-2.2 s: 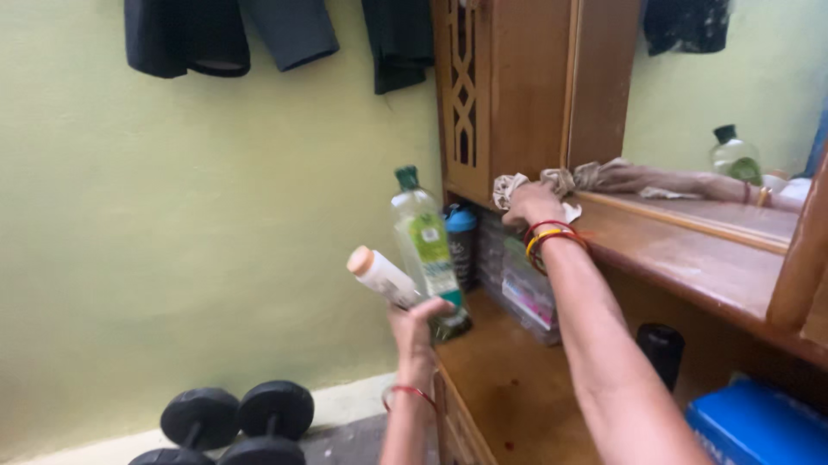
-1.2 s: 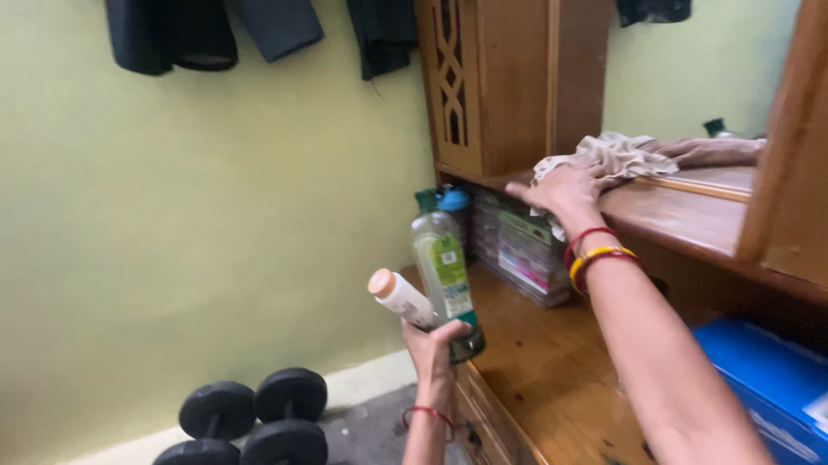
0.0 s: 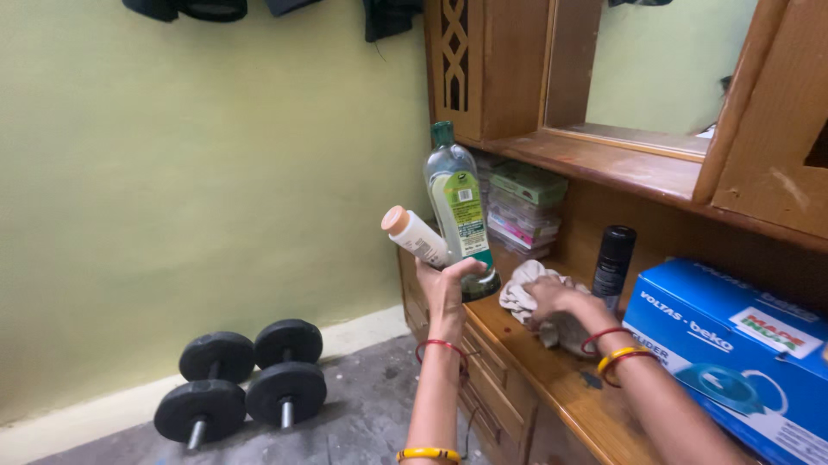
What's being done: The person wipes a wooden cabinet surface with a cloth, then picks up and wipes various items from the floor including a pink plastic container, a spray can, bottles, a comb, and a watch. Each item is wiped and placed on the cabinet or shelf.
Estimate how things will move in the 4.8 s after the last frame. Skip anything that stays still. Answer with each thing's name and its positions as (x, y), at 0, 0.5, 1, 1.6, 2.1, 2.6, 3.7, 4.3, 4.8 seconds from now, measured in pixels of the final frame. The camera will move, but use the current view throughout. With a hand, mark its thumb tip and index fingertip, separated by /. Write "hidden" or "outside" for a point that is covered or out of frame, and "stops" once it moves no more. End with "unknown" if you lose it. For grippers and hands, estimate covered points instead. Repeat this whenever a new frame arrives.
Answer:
off-white cloth: (537, 300) (555, 322) stops
green-capped oil bottle: (461, 213) (516, 212) (560, 61) (536, 67) (537, 67) (535, 67) (520, 72) stops
white powder bottle with peach cap: (418, 238) (477, 231) (460, 227) (459, 224) (462, 227) (462, 230) (499, 233) (508, 227) (503, 236)
black spray can: (612, 269) (612, 269) (612, 269) (612, 269) (612, 269) (612, 269) (562, 274) (707, 127) (699, 113)
left hand: (476, 262)/(457, 240) (523, 272)/(478, 242) (499, 251)/(470, 243) (497, 250)/(471, 240) (500, 252)/(473, 241) (495, 255)/(474, 245) (530, 259)/(507, 247) (535, 247)/(515, 240) (531, 254)/(513, 247)
right hand: (528, 319)/(523, 288) (505, 254)/(504, 235) (529, 104)/(598, 74) (522, 136)/(577, 103) (512, 140)/(532, 122) (510, 133)/(538, 120) (587, 253)/(577, 226) (731, 74)/(730, 55) (732, 27)/(733, 22)

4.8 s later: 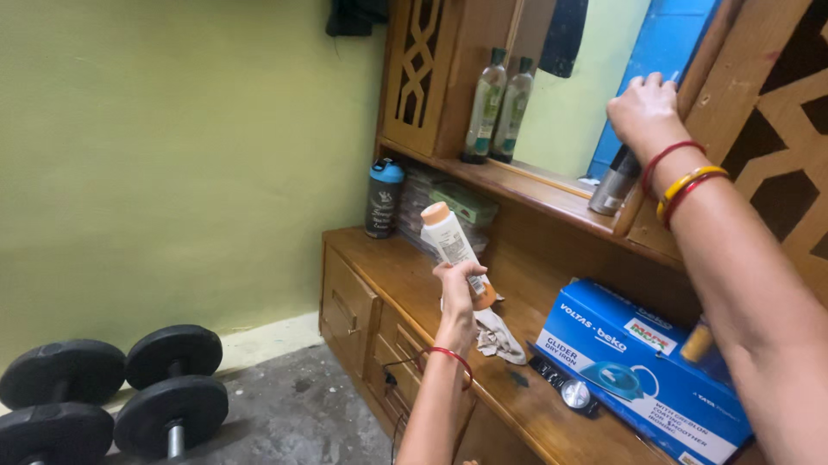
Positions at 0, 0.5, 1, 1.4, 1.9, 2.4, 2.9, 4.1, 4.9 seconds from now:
white powder bottle with peach cap: (454, 249) (461, 249) (460, 241) (460, 239) (496, 214) (616, 153) (648, 157) hidden hidden
black spray can: (620, 174) (634, 163) (654, 143) (652, 158) (652, 158) (652, 158) hidden hidden hidden
left hand: (479, 267)/(459, 260) (484, 267)/(467, 259) (484, 261)/(467, 256) (476, 247)/(466, 245) (450, 229)/(486, 224) (470, 227)/(471, 210) (463, 229)/(469, 211) (507, 301)/(502, 321) outside
right hand: (627, 119)/(626, 116) (604, 185)/(605, 179) (596, 189)/(608, 179) (548, 211)/(535, 206) (493, 239)/(504, 212) (601, 172)/(602, 148) (608, 180)/(621, 168) (552, 369)/(560, 367) outside

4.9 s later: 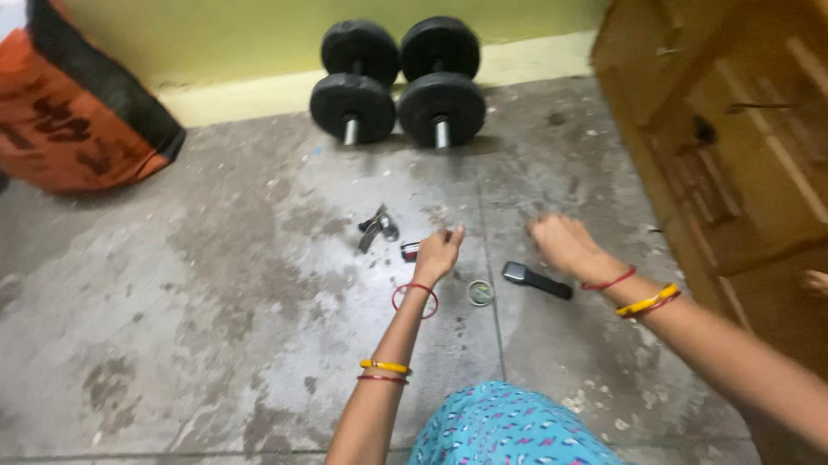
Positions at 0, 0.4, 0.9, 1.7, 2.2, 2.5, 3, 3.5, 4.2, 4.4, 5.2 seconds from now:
small dark red bottle with black cap: (413, 252) (425, 246) (440, 243) (680, 8) hidden hidden hidden hidden hidden hidden hidden
left hand: (459, 230)/(453, 246) (413, 254)/(415, 248) (435, 258)/(425, 236) (729, 5)/outside unknown
right hand: (542, 240)/(536, 232) (492, 286)/(473, 275) (482, 281)/(479, 249) (706, 40)/outside unknown

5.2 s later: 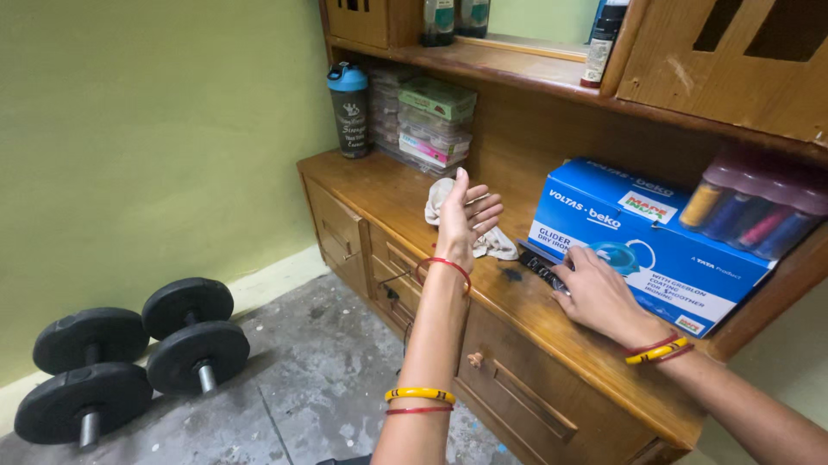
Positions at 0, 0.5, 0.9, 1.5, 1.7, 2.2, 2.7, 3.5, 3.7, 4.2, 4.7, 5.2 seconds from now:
off-white cloth: (488, 240) (488, 240) (488, 240) (450, 188) (604, 177) (603, 160) (565, 243) (565, 286) (565, 286) (565, 286) (565, 286) (490, 242)
dark wristwatch and sunglasses bunch: (547, 273) (565, 233) (506, 225) (438, 225) (451, 213) (480, 215) (494, 200) (588, 187) (604, 176) (600, 181) (596, 183) (605, 184)
light blue comb: (533, 252) (533, 252) (533, 252) (533, 252) (533, 252) (533, 252) (533, 252) (533, 252) (533, 252) (533, 252) (533, 252) (584, 291)
left hand: (458, 172)/(485, 189) (493, 190)/(507, 213) (474, 203)/(505, 213) (420, 207)/(438, 205) (424, 200)/(448, 199) (435, 198)/(475, 198) (437, 186)/(493, 182) (508, 171)/(595, 207) (498, 170)/(576, 205) (486, 173)/(556, 197) (488, 185)/(535, 209) (488, 250)/(481, 226)
right hand: (556, 296)/(559, 273) (553, 237)/(552, 217) (507, 220)/(502, 194) (457, 204)/(465, 185) (583, 145)/(606, 146) (550, 191)/(567, 179) (523, 269)/(506, 250) (584, 180)/(571, 173) (596, 159)/(585, 163) (588, 171)/(587, 173) (607, 186)/(604, 180) (594, 291)/(599, 282)

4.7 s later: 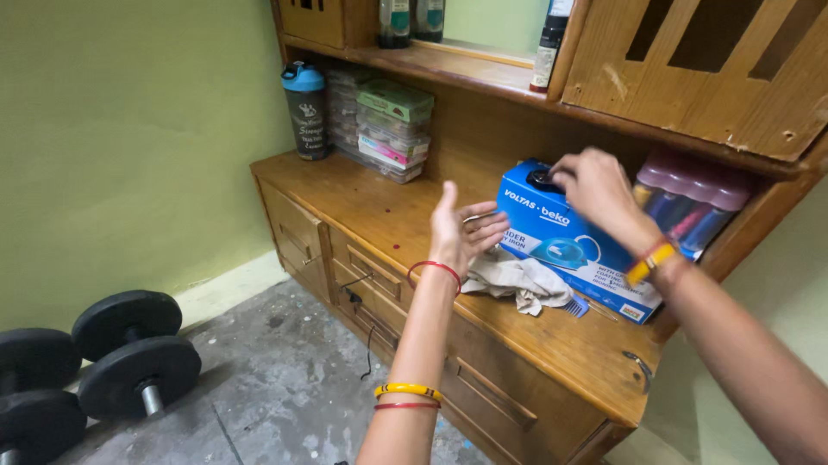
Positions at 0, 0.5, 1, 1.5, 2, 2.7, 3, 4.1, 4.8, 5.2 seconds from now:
off-white cloth: (517, 279) (450, 239) (417, 227) (444, 241) (424, 206) (360, 208) (402, 128) (393, 143) (444, 237) (460, 256)
light blue comb: (576, 306) (541, 283) (531, 234) (413, 141) (364, 214) (334, 169) (400, 221) (380, 242) (361, 204) (344, 183)
left hand: (447, 182)/(493, 205) (450, 246)/(442, 223) (473, 211)/(438, 191) (389, 161)/(415, 153) (346, 194)/(368, 186) (363, 188)/(370, 178) (392, 183)/(389, 158) (365, 182)/(362, 153) (286, 159)/(285, 127) (309, 166)/(322, 152)
right hand: (559, 181)/(556, 175) (550, 282)/(555, 273) (559, 254)/(562, 241) (459, 147)/(455, 138) (427, 206)/(431, 190) (376, 256)/(379, 228) (406, 133)/(409, 144) (404, 104)/(400, 115) (446, 189)/(452, 198) (402, 214)/(377, 178)

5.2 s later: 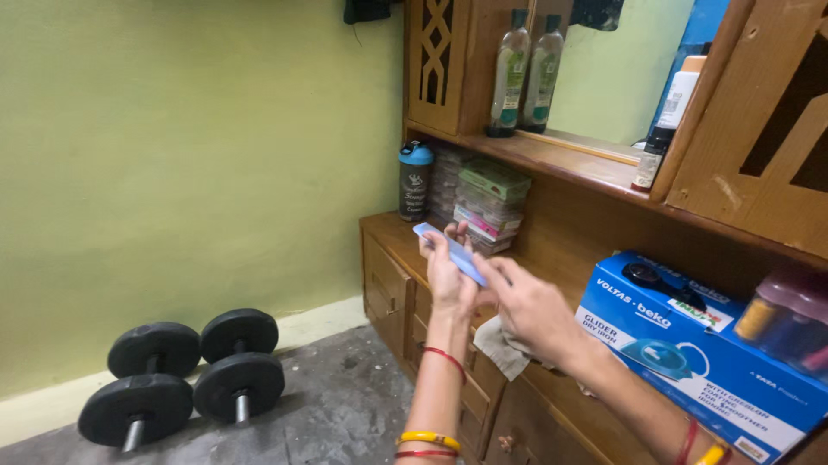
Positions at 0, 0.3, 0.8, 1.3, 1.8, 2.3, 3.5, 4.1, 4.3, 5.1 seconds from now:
light blue comb: (457, 256) (556, 142) (578, 152) (592, 158) (593, 153) (586, 165) stops
black trimmer: hidden hidden hidden hidden hidden hidden outside (323, 462) (311, 410) (708, 445)
silver metal wristwatch: hidden hidden hidden hidden hidden hidden outside outside (303, 447) (494, 282)
left hand: (424, 235)/(435, 223) (419, 241)/(442, 231) (433, 235)/(425, 229) (442, 241)/(404, 221) (455, 239)/(422, 216) (449, 274)/(425, 241) outside outside (304, 457)/(300, 454) (463, 235)/(503, 254)
right hand: (504, 291)/(486, 255) (566, 145)/(564, 141) (578, 149)/(600, 150) (556, 151)/(582, 161) (549, 144)/(581, 155) (459, 219)/(472, 183) outside outside/(315, 462) (292, 410)/(301, 403) (602, 393)/(626, 390)

